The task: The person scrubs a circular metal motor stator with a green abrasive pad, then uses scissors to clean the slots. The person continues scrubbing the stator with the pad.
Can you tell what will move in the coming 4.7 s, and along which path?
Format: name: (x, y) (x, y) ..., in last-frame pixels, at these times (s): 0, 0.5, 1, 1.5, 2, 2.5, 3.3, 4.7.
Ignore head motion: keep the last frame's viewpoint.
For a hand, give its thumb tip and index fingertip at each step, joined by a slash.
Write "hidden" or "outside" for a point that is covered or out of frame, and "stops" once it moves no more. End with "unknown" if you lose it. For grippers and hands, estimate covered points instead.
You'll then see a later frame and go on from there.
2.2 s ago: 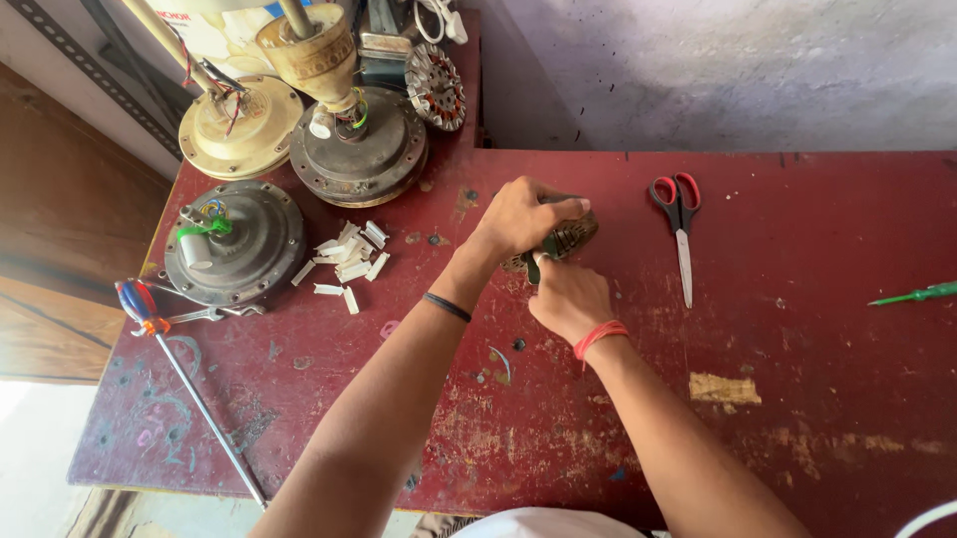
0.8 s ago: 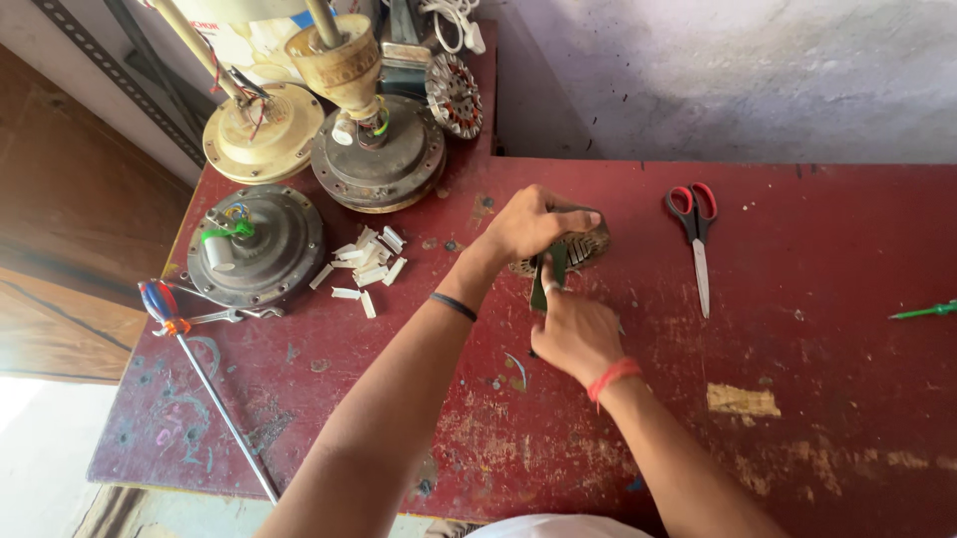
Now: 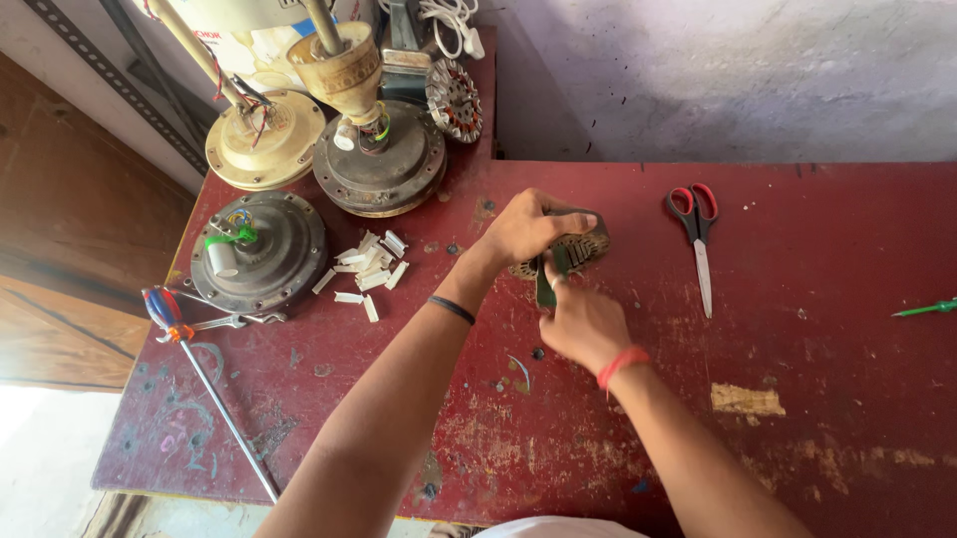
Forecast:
left hand: (590, 222)/(579, 223) (590, 221)/(582, 222) (592, 220)/(582, 222) (591, 220)/(583, 221) (573, 205)/(558, 183) (534, 273)/(512, 238) stops
right hand: (552, 316)/(556, 261) (553, 312)/(556, 257) (555, 315)/(560, 256) (551, 316)/(555, 259) (552, 302)/(557, 260) (566, 329)/(572, 260) (555, 317)/(566, 250) (557, 320)/(565, 255)

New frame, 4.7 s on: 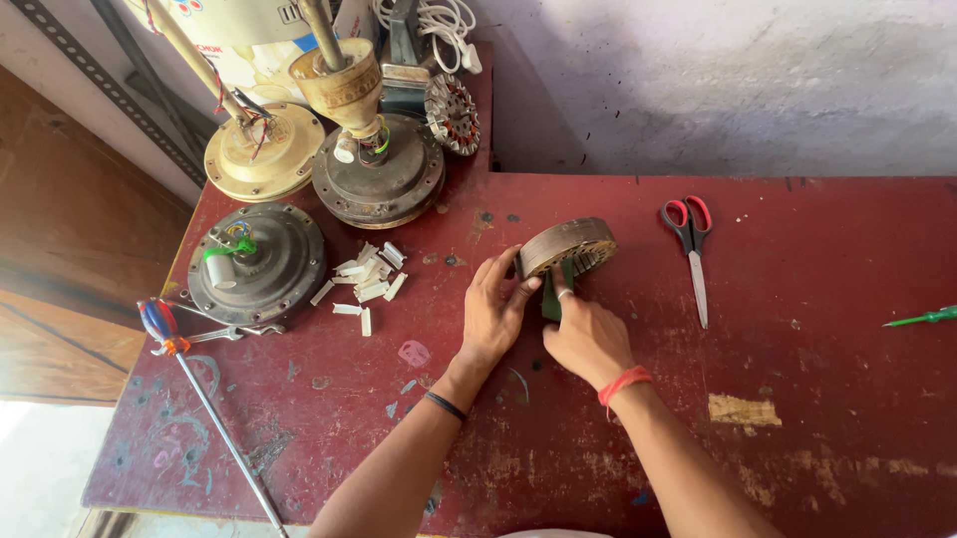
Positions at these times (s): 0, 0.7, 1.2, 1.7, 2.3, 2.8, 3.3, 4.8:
green abrasive pad: (555, 290) (558, 299) (553, 285) (550, 299) (550, 288) (552, 297) (552, 295) (541, 270)
left hand: (538, 280)/(517, 246) (536, 285)/(513, 248) (536, 284)/(516, 243) (532, 285)/(510, 246) (534, 285)/(516, 245) (533, 285)/(513, 243) (532, 277)/(510, 238) (521, 259)/(507, 237)

